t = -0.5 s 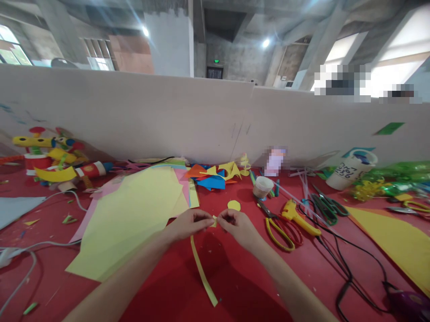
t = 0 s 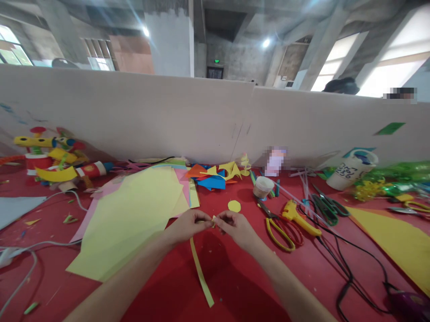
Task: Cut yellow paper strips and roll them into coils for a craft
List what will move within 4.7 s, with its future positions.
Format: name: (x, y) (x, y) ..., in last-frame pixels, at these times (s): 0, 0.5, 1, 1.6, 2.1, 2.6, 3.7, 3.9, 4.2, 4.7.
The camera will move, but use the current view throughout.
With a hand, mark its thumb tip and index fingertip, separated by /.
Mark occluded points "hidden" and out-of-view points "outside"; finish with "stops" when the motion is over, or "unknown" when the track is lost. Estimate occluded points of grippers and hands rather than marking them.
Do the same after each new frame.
long yellow paper strip: (196, 260) (193, 260) (178, 259) (188, 260) (187, 260) (187, 260) (181, 260) stops
left hand: (214, 224)/(215, 230) (213, 221)/(213, 228) (215, 226)/(212, 232) (213, 226)/(213, 232) (215, 226)/(212, 232) (213, 221)/(210, 230) (215, 220)/(204, 232) (215, 223)/(204, 233) (214, 226)/(203, 235) (216, 228)/(211, 236)

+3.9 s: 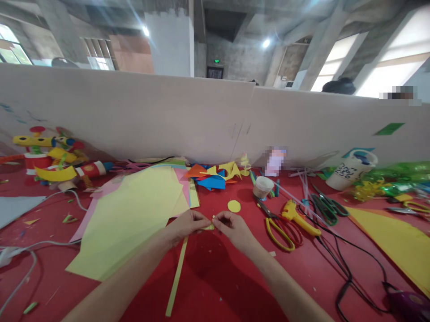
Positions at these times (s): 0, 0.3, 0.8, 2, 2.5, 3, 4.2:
long yellow paper strip: (181, 259) (182, 259) (182, 261) (181, 264) (180, 264) (183, 264) (216, 258)
left hand: (215, 223)/(203, 232) (214, 225)/(203, 234) (215, 228)/(211, 236) (212, 223)/(212, 229) (211, 222)/(212, 230) (213, 223)/(213, 229) (214, 219)/(215, 222)

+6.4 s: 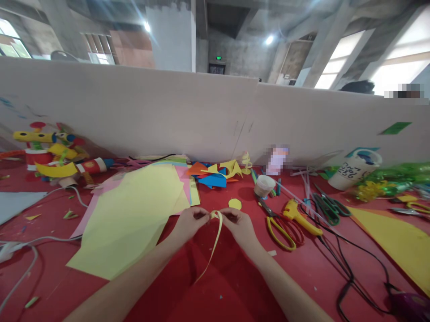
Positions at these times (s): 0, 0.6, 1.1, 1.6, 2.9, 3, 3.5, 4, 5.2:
long yellow paper strip: (216, 242) (218, 226) (205, 224) (215, 218) (225, 234) (225, 239) (225, 237) (224, 239) (225, 235)

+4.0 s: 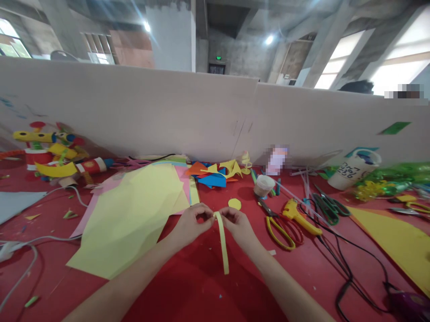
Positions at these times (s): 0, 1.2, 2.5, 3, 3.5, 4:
long yellow paper strip: (223, 239) (225, 235) (214, 223) (210, 225) (206, 250) (230, 238)

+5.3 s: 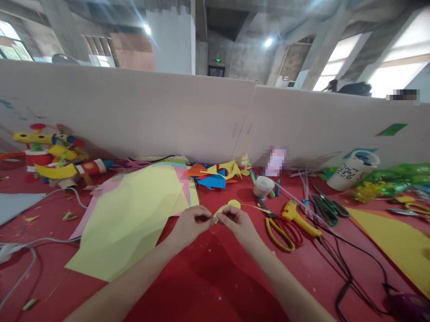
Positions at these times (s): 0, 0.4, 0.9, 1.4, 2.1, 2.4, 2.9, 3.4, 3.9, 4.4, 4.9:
long yellow paper strip: (235, 205) (229, 192) (212, 209) (214, 226) (212, 226) (210, 232) (216, 205) (214, 196) (218, 194) (215, 220) (205, 232)

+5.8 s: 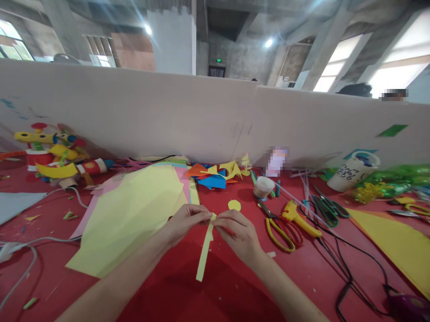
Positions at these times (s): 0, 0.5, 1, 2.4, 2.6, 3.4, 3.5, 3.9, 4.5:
long yellow paper strip: (206, 248) (215, 217) (220, 212) (217, 201) (217, 200) (221, 205) (221, 203) (223, 200) (217, 211)
right hand: (218, 225)/(210, 226) (218, 223)/(219, 224) (218, 223)/(220, 223) (217, 220)/(220, 215) (219, 219)/(221, 216) (217, 218)/(221, 224) (218, 217)/(221, 223) (219, 216)/(221, 220) (222, 216)/(221, 216)

